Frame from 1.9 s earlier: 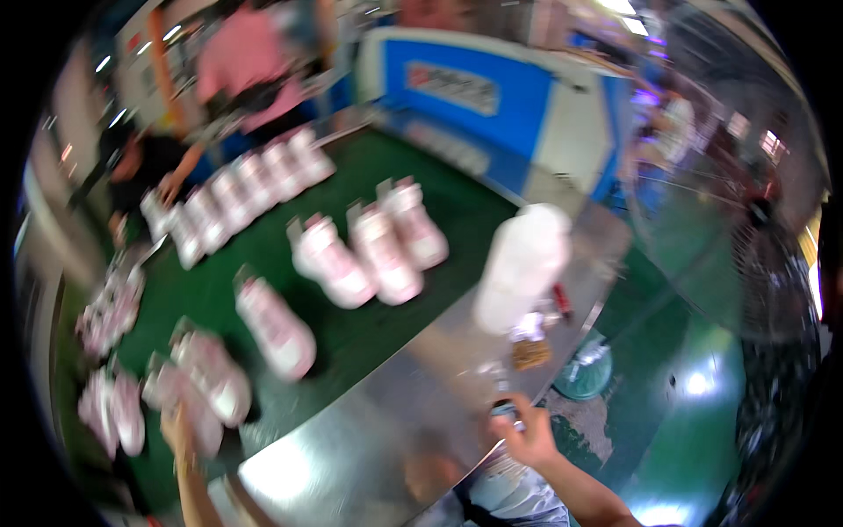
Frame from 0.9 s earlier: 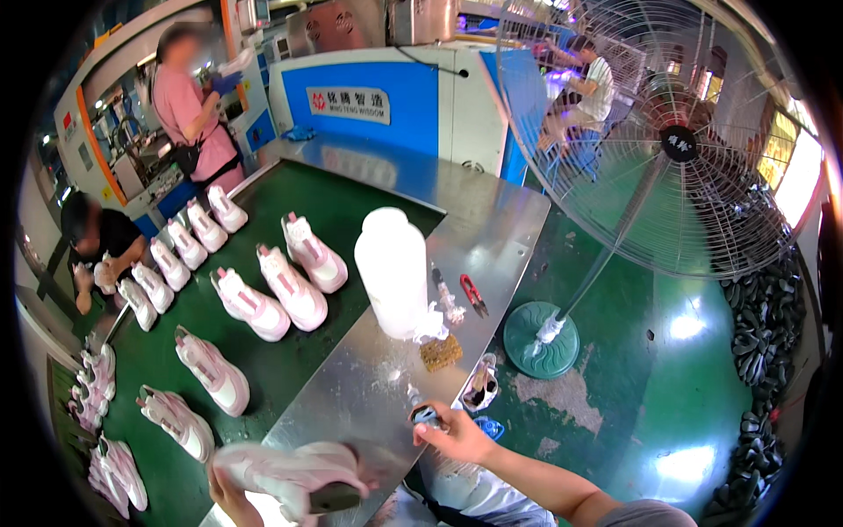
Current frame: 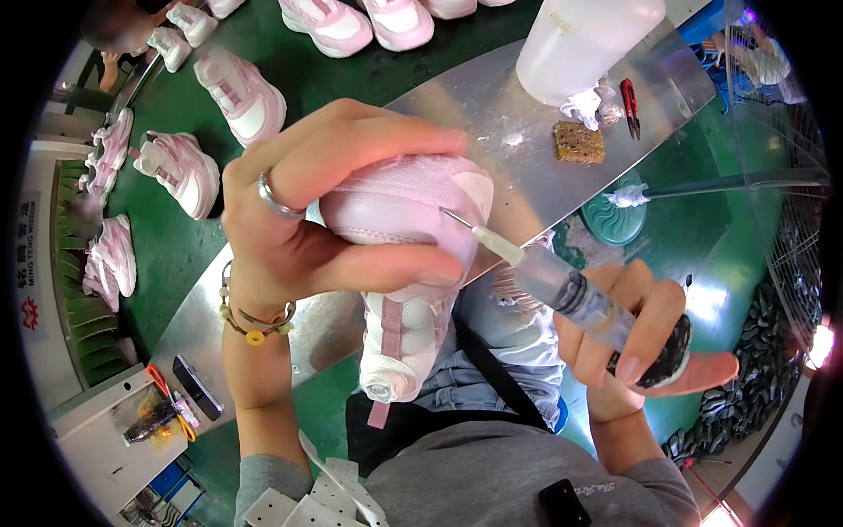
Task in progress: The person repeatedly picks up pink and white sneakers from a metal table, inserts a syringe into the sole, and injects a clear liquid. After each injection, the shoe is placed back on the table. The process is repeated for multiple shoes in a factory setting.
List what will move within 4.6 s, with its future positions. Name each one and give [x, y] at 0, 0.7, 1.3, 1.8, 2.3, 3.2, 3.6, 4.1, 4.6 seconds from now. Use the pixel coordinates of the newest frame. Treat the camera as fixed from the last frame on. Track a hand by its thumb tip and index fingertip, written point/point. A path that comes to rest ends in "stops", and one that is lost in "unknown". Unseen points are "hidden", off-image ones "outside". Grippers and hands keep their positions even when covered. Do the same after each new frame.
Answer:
syringe with needle: [589, 307] [539, 283] [495, 292] [484, 278] [488, 267] [544, 375] [518, 332] [478, 310] [536, 361]
pink and white sneaker: [408, 263] [375, 204] [384, 187] [350, 206] [382, 282] [463, 350] [432, 326] [401, 315] [401, 322]
left hand: [462, 286]/[424, 124] [354, 222]/[350, 83] [250, 108]/[273, 73] [249, 134]/[260, 133] [356, 357]/[343, 319] [490, 348]/[478, 306] [480, 394]/[488, 348] [451, 408]/[454, 343] [454, 407]/[457, 345]
right hand: [741, 375]/[622, 371] [691, 363]/[572, 339] [570, 316]/[502, 322] [534, 311]/[490, 304] [544, 263]/[487, 283] [655, 371]/[559, 395] [611, 309]/[530, 343] [549, 283]/[484, 323] [603, 353]/[540, 380]

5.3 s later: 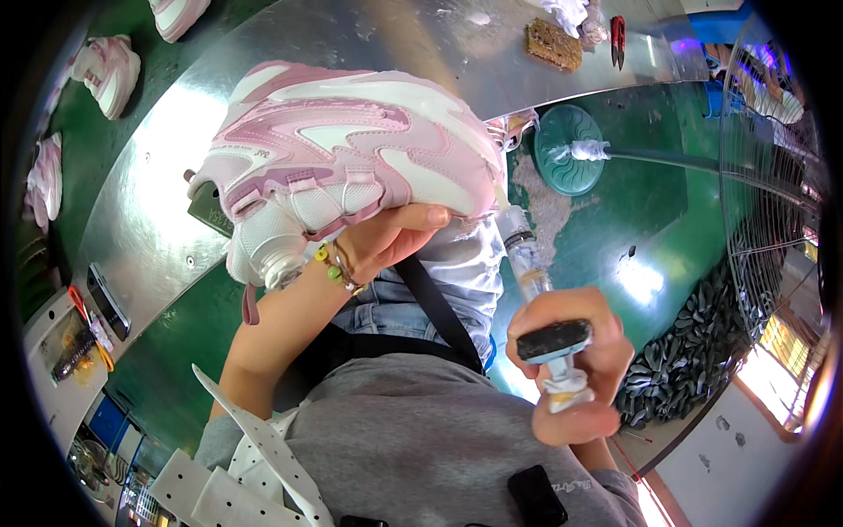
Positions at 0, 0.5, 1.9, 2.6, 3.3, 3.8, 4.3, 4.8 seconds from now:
syringe with needle: [536, 292] [527, 258] [482, 73] [446, 72] [593, 215] [545, 164] [465, 50] [385, 137]
pink and white sneaker: [345, 165] [328, 72] [46, 168] stops
pink and white sneaker: hidden hidden outside [234, 42] [119, 140] [150, 60] hidden [194, 36]
left hand: [436, 222]/[451, 135] [415, 83]/[442, 80] outside [188, 74]/[210, 73] [202, 86]/outside [266, 33]/outside outside unknown
right hand: [564, 465]/[520, 317] [458, 446]/[504, 309] [445, 91]/[467, 80] [408, 80]/[434, 68] [740, 394]/[579, 258] [767, 361]/[597, 281] [735, 133]/[532, 99] [557, 179]/[409, 185]

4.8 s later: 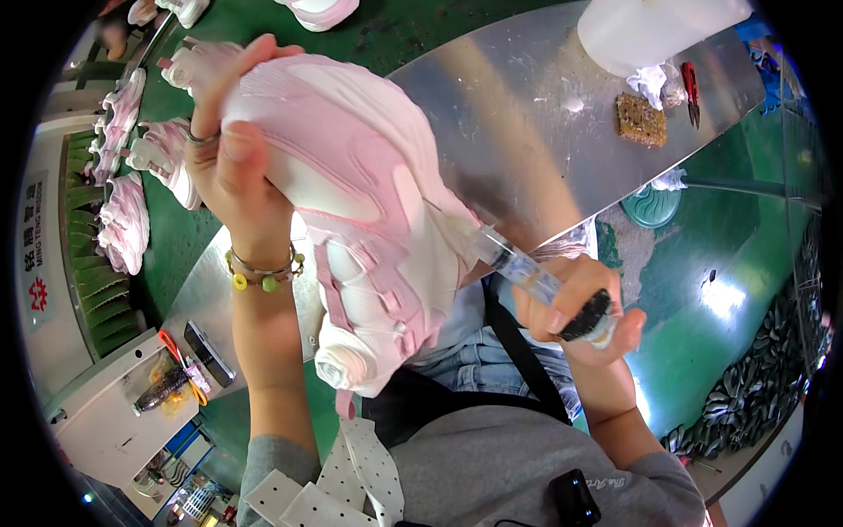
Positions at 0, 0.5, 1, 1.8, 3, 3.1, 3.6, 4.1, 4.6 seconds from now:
syringe with needle: [537, 281] [532, 298] [519, 272] [597, 320] [564, 330] [556, 325] [613, 379] [655, 391] [643, 399]
pink and white sneaker: [362, 211] [361, 200] [365, 204] [482, 335] [445, 319] [444, 316] [468, 321] [514, 304] [527, 286]
left hand: [233, 132]/[267, 47] [220, 85]/[247, 47] [252, 183]/[243, 170] [534, 381]/[543, 349] [501, 411]/[521, 368] [491, 414]/[511, 371] [516, 400]/[524, 332] [571, 335]/[579, 281] [578, 270]/[589, 240]
right hand: [663, 324]/[557, 321] [608, 319]/[544, 331] [569, 295]/[520, 298] [700, 263]/[617, 334] [670, 305]/[578, 345] [660, 291]/[566, 342] [708, 388]/[615, 400] [733, 430]/[657, 417] [635, 513]/[625, 427]

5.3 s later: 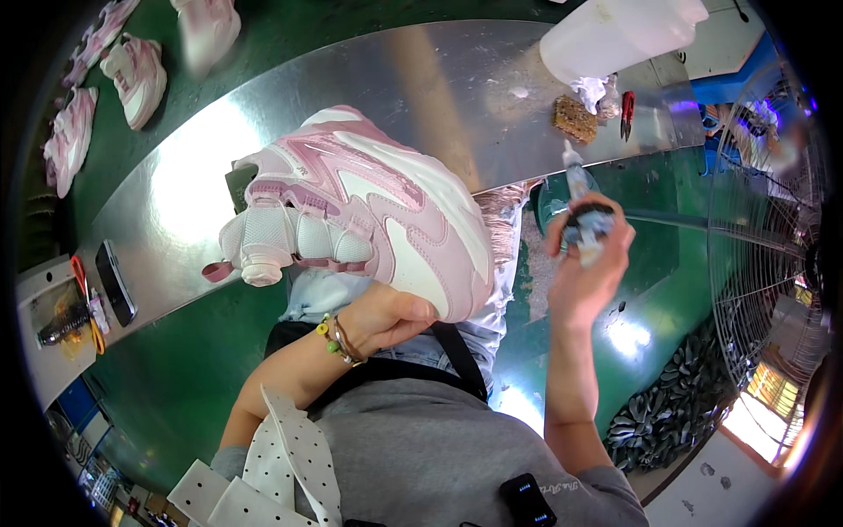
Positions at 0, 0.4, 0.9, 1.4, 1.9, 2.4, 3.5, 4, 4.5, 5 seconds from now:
syringe with needle: [582, 204] [527, 134] [546, 333] [541, 336] [481, 243] [418, 159] [518, 147] [564, 169] [585, 292] [568, 250]
pink and white sneaker: [362, 213] [355, 225] [361, 219] [363, 217] [168, 198] [56, 219] stops
pink and white sneaker: [136, 79] [136, 79] [136, 79] [136, 79] [136, 79] [136, 79] [273, 184] [277, 156] [387, 179] [394, 146]
left hand: [425, 308]/[446, 260] [415, 330]/[446, 280] [430, 317]/[459, 257] [429, 315]/[462, 257] [203, 236]/[223, 204] [58, 210]/[59, 232] [232, 215]/[219, 167] [201, 103]/[199, 84] [436, 141]/[471, 41] [432, 163]/[454, 27]
right hand: [626, 225]/[579, 204] [562, 126]/[526, 140] [685, 406]/[547, 388] [670, 406]/[538, 379] [556, 291]/[495, 249] [456, 166]/[438, 167] [493, 159]/[501, 137] [548, 202]/[538, 163] [707, 413]/[616, 378] [701, 342]/[601, 312]

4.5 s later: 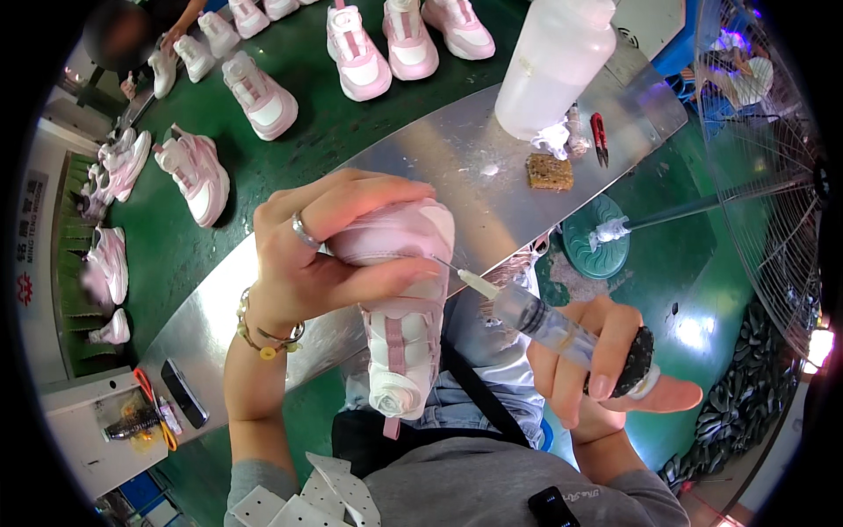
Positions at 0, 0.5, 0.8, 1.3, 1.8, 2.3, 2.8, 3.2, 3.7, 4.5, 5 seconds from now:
syringe with needle: [560, 333] [549, 303] [530, 288] [487, 304] [483, 325] [469, 304] [455, 302] [487, 279] [485, 347] [494, 347] [464, 323]
pink and white sneaker: [398, 300] [396, 287] [383, 268] [365, 256] [353, 259] [337, 260] [340, 295] [409, 336] [443, 368] [435, 358] [394, 347]
left hand: [424, 262]/[421, 192] [425, 279]/[409, 180] [396, 266]/[378, 162] [331, 191]/[320, 141] [283, 152]/[289, 131] [259, 184]/[261, 179] [282, 347]/[276, 328] [462, 392]/[445, 345] [483, 371]/[473, 329] [478, 380]/[475, 340] [452, 431]/[461, 390]
right hand: [708, 395]/[595, 391] [689, 335]/[578, 344] [671, 328]/[554, 328] [565, 323]/[499, 334] [540, 337]/[496, 352] [503, 330]/[474, 329] [483, 315]/[458, 320] [564, 241]/[501, 290] [596, 331]/[498, 370] [574, 333]/[497, 363] [531, 294]/[476, 338]

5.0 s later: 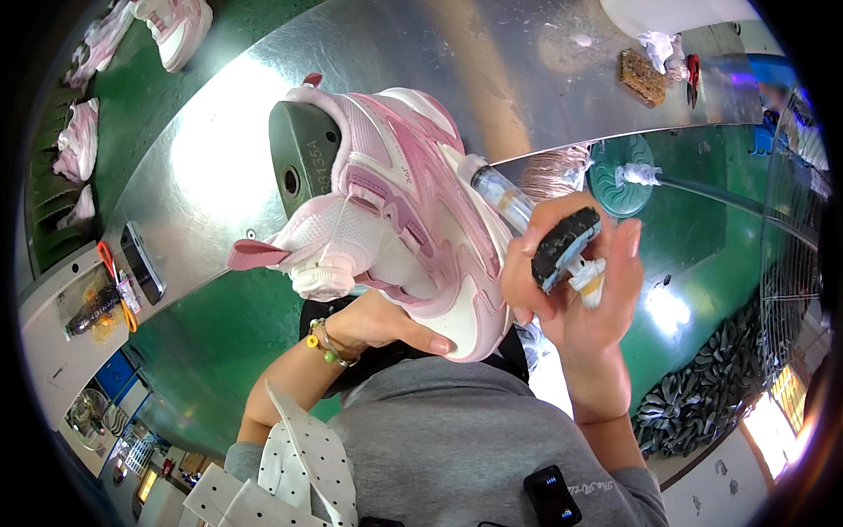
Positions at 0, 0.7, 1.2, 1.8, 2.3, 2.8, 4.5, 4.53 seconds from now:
syringe with needle: [524, 215] [626, 348] [650, 315] [644, 327] [690, 323] [662, 228] [530, 62] [540, 68]
pink and white sneaker: [389, 221] [422, 196] [443, 178] [434, 142] [422, 100] [409, 158] hidden hidden
left hand: [441, 350]/[462, 297] [482, 306]/[506, 246] [540, 239]/[550, 176] [536, 201]/[548, 163] [524, 152]/[541, 138] [503, 263]/[532, 203] outside outside
right hand: [646, 211]/[532, 243] [709, 386]/[623, 379] [730, 397]/[640, 339] [699, 433]/[627, 367] [665, 476]/[660, 352] [513, 328]/[628, 228] [497, 74]/[529, 57] [502, 76]/[532, 60]

